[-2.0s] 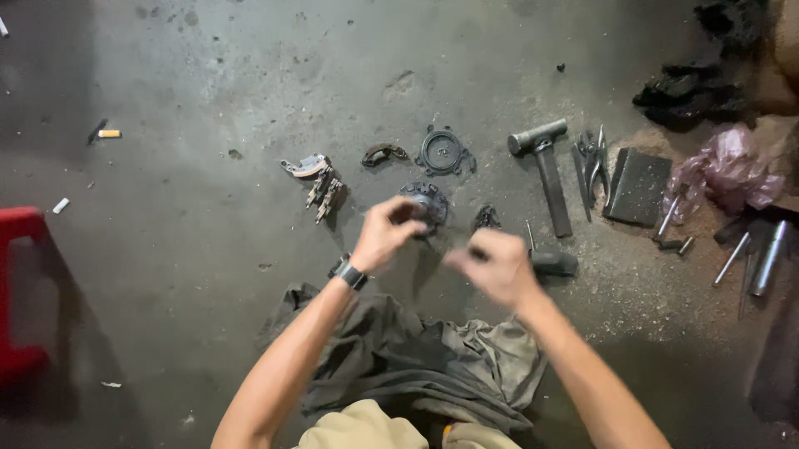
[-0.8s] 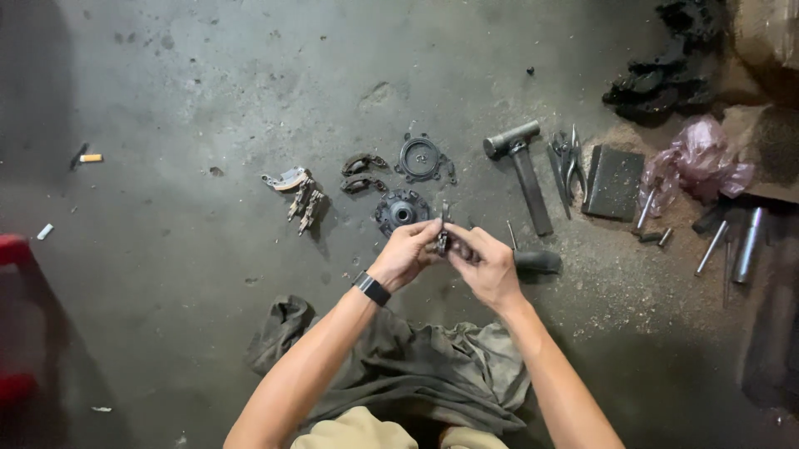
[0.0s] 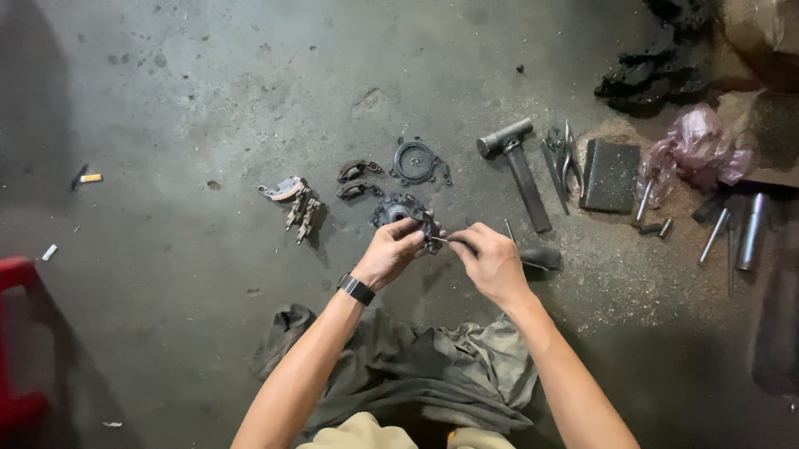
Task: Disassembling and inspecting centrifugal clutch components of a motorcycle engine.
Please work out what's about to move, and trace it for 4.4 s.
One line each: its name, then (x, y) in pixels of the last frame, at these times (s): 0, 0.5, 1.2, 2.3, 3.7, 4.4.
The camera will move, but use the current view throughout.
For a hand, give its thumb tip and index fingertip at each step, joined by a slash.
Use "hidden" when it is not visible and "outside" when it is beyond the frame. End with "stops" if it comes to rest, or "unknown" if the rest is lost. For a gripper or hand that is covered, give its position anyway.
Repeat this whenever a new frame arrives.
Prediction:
dark worn clutch shoe: (358, 168) (358, 168) (358, 168) (364, 172) (411, 233) (358, 219)
dark worn clutch shoe: (429, 233) (427, 239) (426, 241) (350, 239) (350, 239) hidden
thin metal hook rod: (451, 241) (454, 246) (451, 252) (471, 239) (433, 245) (477, 213)
left hand: (419, 233)/(430, 216) (417, 240)/(429, 224) (420, 247)/(427, 231) (356, 188)/(354, 173) (402, 236)/(407, 218) (366, 229)/(368, 207)
right hand: (454, 247)/(453, 238) (456, 251)/(458, 240) (430, 255)/(448, 250) (469, 244)/(479, 235) (422, 251)/(433, 239) (473, 221)/(479, 217)

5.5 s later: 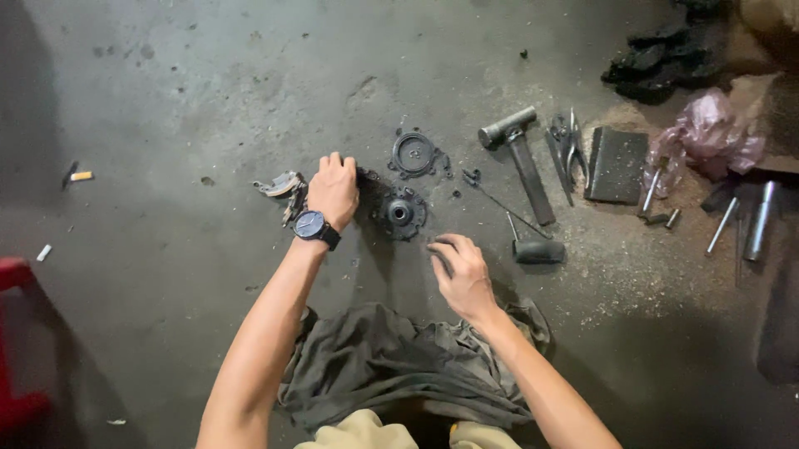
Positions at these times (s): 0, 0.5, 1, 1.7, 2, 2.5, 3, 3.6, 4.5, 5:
dark worn clutch shoe: hidden (443, 252) (439, 260) (510, 155) outside hidden hidden hidden hidden hidden
left hand: (349, 183)/(347, 173) (371, 216)/(377, 206) (424, 272)/(432, 259) (409, 239)/(404, 207) (417, 226)/(416, 198) (412, 234)/(410, 209) (381, 207)/(367, 204) (395, 222)/(394, 214) (399, 227)/(401, 210) (304, 235)/(283, 238)
right hand: (436, 258)/(435, 246) (433, 255)/(436, 241) (433, 272)/(434, 233) (506, 150)/(516, 131) outside (587, 113)/(594, 94) (455, 204)/(457, 192) (415, 246)/(420, 235) (432, 215)/(442, 199) (424, 226)/(432, 230)

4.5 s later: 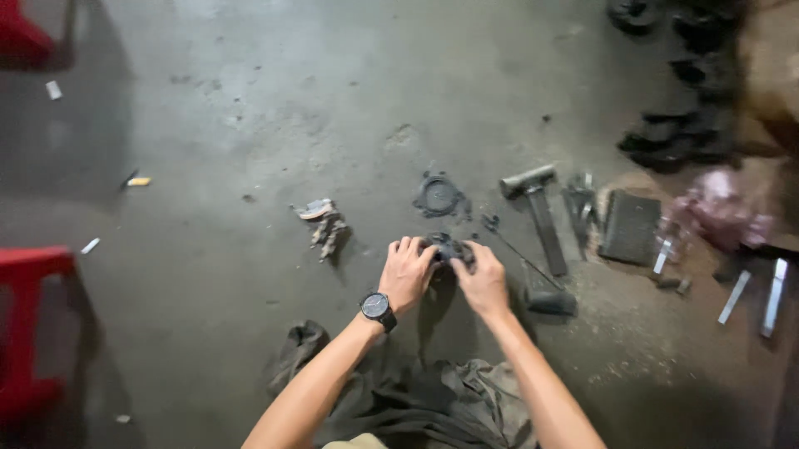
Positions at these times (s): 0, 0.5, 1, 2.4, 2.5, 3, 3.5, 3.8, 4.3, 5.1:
round dark clutch hub plate: (444, 253) (439, 253) (439, 253) (445, 253) (445, 255) (438, 245) (428, 248) (426, 240) stops
light silver clutch shoe: (333, 238) (333, 248) (425, 253) (475, 265) (475, 269) (453, 284) (444, 281) (439, 278) (434, 274) (397, 262)
light silver clutch shoe: (322, 231) (322, 231) (322, 231) (322, 231) (322, 231) (322, 231) (397, 246) (434, 270) (494, 268) (447, 251)
left hand: (426, 266)/(430, 250) (336, 266)/(316, 267) (403, 269)/(405, 280) (439, 284)/(436, 278) (434, 282)/(431, 279) (403, 248)/(408, 230) (373, 252)/(371, 256) (419, 268)/(421, 268) (449, 296)/(457, 278) (405, 269)/(388, 259)
right hand: (459, 257)/(470, 243) (451, 267)/(458, 272) (452, 256)/(439, 253) (472, 272)/(477, 248) (471, 278)/(475, 252) (450, 294)/(449, 264) (453, 266)/(455, 246) (443, 289)/(437, 265) (507, 261)/(492, 257) (444, 265)/(448, 239)

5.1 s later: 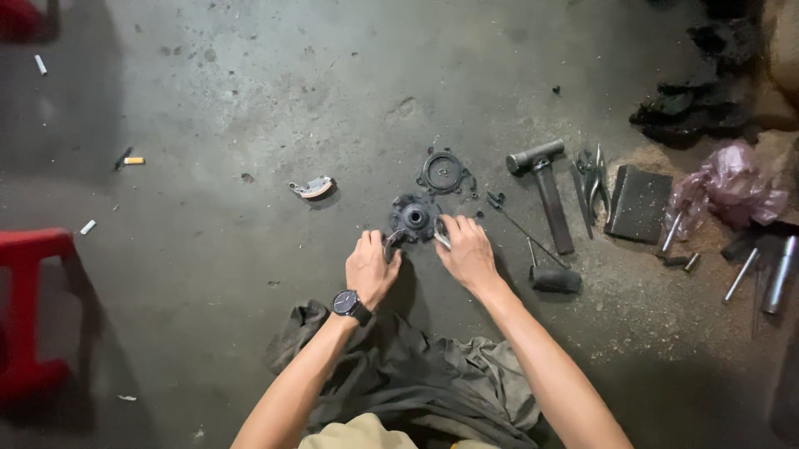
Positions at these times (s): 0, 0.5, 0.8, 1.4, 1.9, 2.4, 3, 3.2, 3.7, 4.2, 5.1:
round dark clutch hub plate: (416, 218) (427, 234) (427, 237) (436, 235) (431, 237) stops
light silver clutch shoe: (391, 246) (399, 207) (397, 206) (397, 206) (403, 214) (403, 214) (407, 200) stops
light silver clutch shoe: (442, 236) (417, 273) (429, 285) stops
light silver clutch shoe: (313, 188) (313, 188) (323, 188) (490, 253) (470, 249) (474, 251) stops
left hand: (400, 252)/(382, 243) (388, 211)/(385, 185) (325, 199)/(325, 182) (433, 261)/(428, 231) (398, 227)/(397, 195) (389, 221)/(395, 196) (401, 232)/(412, 201) (425, 254)/(429, 232) (424, 251)/(428, 234) (423, 258)/(429, 238) (423, 258)/(431, 239)
right hand: (439, 247)/(443, 221) (423, 281)/(428, 252) (439, 264)/(445, 245) (501, 238)/(483, 231) (452, 256)/(451, 229) (450, 256)/(453, 228) (474, 239)/(481, 221) (479, 220)/(485, 206) (468, 229)/(469, 220) (439, 235)/(439, 224) (475, 232)/(481, 215)

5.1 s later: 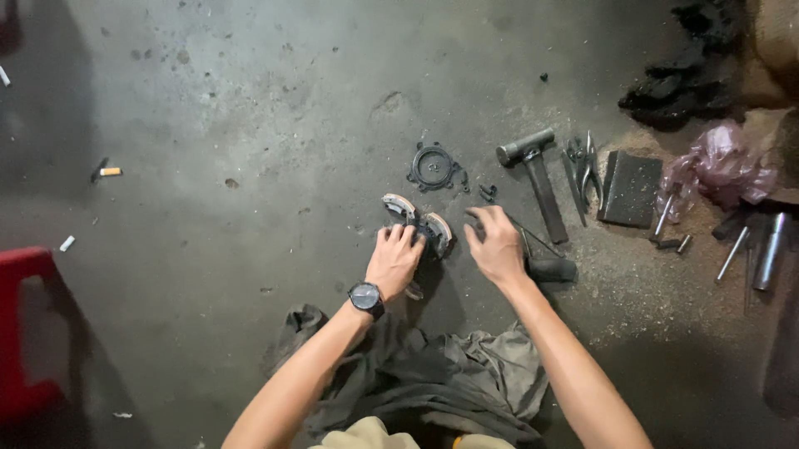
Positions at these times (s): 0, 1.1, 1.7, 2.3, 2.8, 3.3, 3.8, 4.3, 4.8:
light silver clutch shoe: (413, 291) (413, 291) (413, 291) (413, 291) (413, 291) (468, 251) stops
light silver clutch shoe: (438, 229) (444, 223) (430, 229) (430, 230) (430, 231) (423, 211) hidden hidden hidden
left hand: (414, 254)/(421, 235) (413, 254)/(420, 236) (416, 252)/(415, 245) (416, 253)/(416, 243) (417, 253)/(420, 237) (431, 252)/(417, 210) (422, 249)/(419, 210) stops
right hand: (466, 227)/(472, 209) (431, 233)/(432, 216) (433, 229)/(431, 217) (432, 233)/(430, 220) (462, 227)/(451, 199) (521, 201)/(523, 189) (492, 197)/(488, 180) (484, 205)/(487, 195) (442, 237)/(441, 229)

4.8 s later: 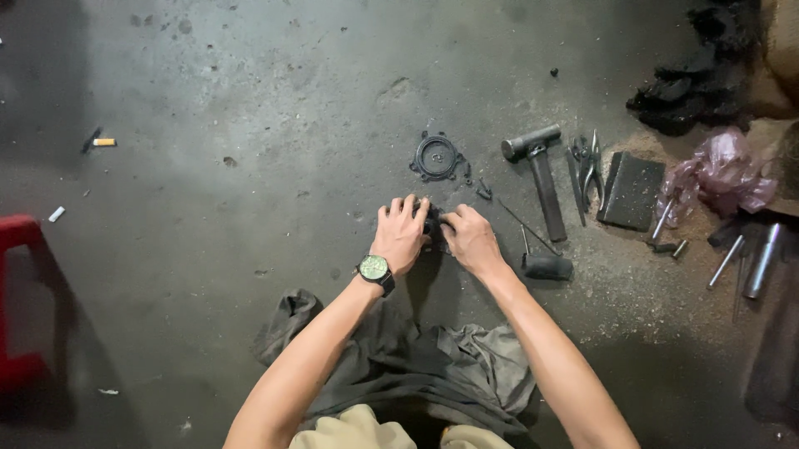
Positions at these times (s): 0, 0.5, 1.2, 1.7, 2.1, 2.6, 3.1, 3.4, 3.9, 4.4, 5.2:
light silver clutch shoe: hidden hidden hidden (418, 255) (424, 253) (429, 249) (435, 253) (433, 251) (430, 248) hidden hidden
light silver clutch shoe: (464, 244) (464, 244) (423, 205) (422, 198) (424, 198) (427, 195) hidden hidden hidden hidden (410, 211)
light silver clutch shoe: hidden hidden (423, 276) (454, 258) (454, 258) (453, 249) (458, 217) (450, 214) (448, 218) (448, 229) hidden
small dark clutch springs: (483, 191) (483, 191) (483, 191) (483, 191) (483, 191) (483, 191) (483, 191) (483, 191) (483, 191) (483, 191) (464, 220)
left hand: (425, 238)/(424, 199) (424, 236)/(424, 198) (414, 229)/(387, 214) (412, 261)/(422, 199) (417, 255)/(421, 196) (423, 251)/(421, 196) (430, 259)/(436, 196) (437, 255)/(438, 190) (428, 254)/(423, 196) (425, 260)/(454, 213) (454, 227)/(459, 215)
right hand: (444, 227)/(443, 219) (489, 229)/(504, 218) (497, 197)/(498, 185) (472, 194)/(482, 193) (445, 222)/(453, 216) (445, 266)/(456, 211) (460, 227)/(467, 211) (461, 223)/(462, 208) (454, 231)/(454, 206) (497, 215)/(498, 203) (463, 224)/(460, 221)

